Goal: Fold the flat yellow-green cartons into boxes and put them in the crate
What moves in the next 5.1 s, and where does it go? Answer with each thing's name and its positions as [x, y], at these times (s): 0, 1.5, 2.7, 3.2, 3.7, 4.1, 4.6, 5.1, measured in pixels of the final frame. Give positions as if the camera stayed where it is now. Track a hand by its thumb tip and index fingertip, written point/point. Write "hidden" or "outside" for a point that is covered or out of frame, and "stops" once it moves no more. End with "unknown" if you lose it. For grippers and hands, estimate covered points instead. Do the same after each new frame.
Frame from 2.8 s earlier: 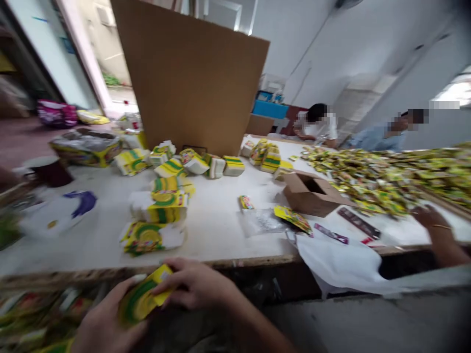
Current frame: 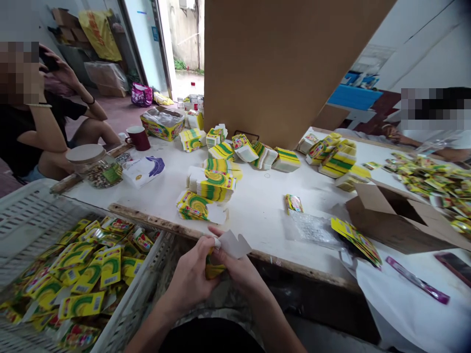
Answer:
yellow-green carton: [219, 257] [140, 236] hidden hidden hidden hidden hidden hidden
yellow-green carton: [199, 206] [199, 206] [177, 242] [199, 242] [202, 245] [211, 252] [206, 248] [211, 246]
left hand: [218, 270]/[219, 244] [151, 242]/[160, 232] [170, 233]/[188, 232] [193, 236]/[196, 232] [214, 264]/[204, 229] [209, 267]/[215, 239] [203, 262]/[202, 240] [210, 261]/[205, 232]
right hand: [216, 249]/[212, 227] [204, 224]/[208, 211] [192, 267]/[201, 260] [209, 248]/[212, 249] [225, 249]/[234, 217] [216, 243]/[211, 223] [216, 251]/[209, 228] [218, 247]/[221, 218]

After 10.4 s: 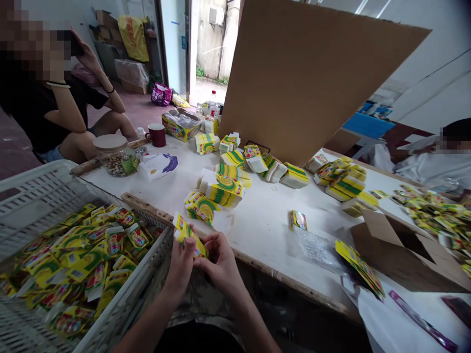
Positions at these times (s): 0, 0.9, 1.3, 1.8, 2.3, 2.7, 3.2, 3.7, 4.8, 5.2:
yellow-green carton: [189, 238] [200, 248] [201, 243] [200, 238] [203, 239] [207, 242] [206, 245] [206, 242] [212, 244] [210, 266]
right hand: [192, 262]/[204, 244] [209, 253]/[205, 237] [210, 264]/[207, 239] [209, 259]/[209, 242] [209, 265]/[207, 246] [214, 269]/[209, 250] [213, 268]/[205, 259] [218, 266]/[204, 249] [223, 247]/[222, 256] [227, 264]/[224, 245]

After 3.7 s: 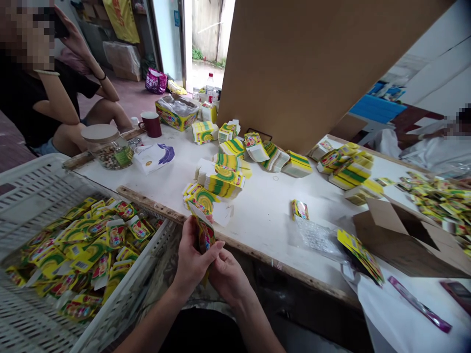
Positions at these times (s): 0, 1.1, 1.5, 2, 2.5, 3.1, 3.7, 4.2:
yellow-green carton: [204, 234] [212, 236] [210, 258] [201, 238] [215, 245] [219, 247] [213, 243] [212, 245]
left hand: [221, 239]/[205, 216] [197, 226]/[198, 217] [219, 275]/[222, 232] [210, 249]/[197, 219] [217, 253]/[205, 227] [219, 258]/[214, 230] [214, 256]/[212, 222] [211, 257]/[210, 234]
right hand: [216, 260]/[202, 242] [222, 238]/[222, 247] [226, 256]/[223, 237] [241, 232]/[242, 219] [230, 238]/[222, 233] [225, 247]/[222, 228] [215, 254]/[208, 241] [221, 256]/[215, 247]

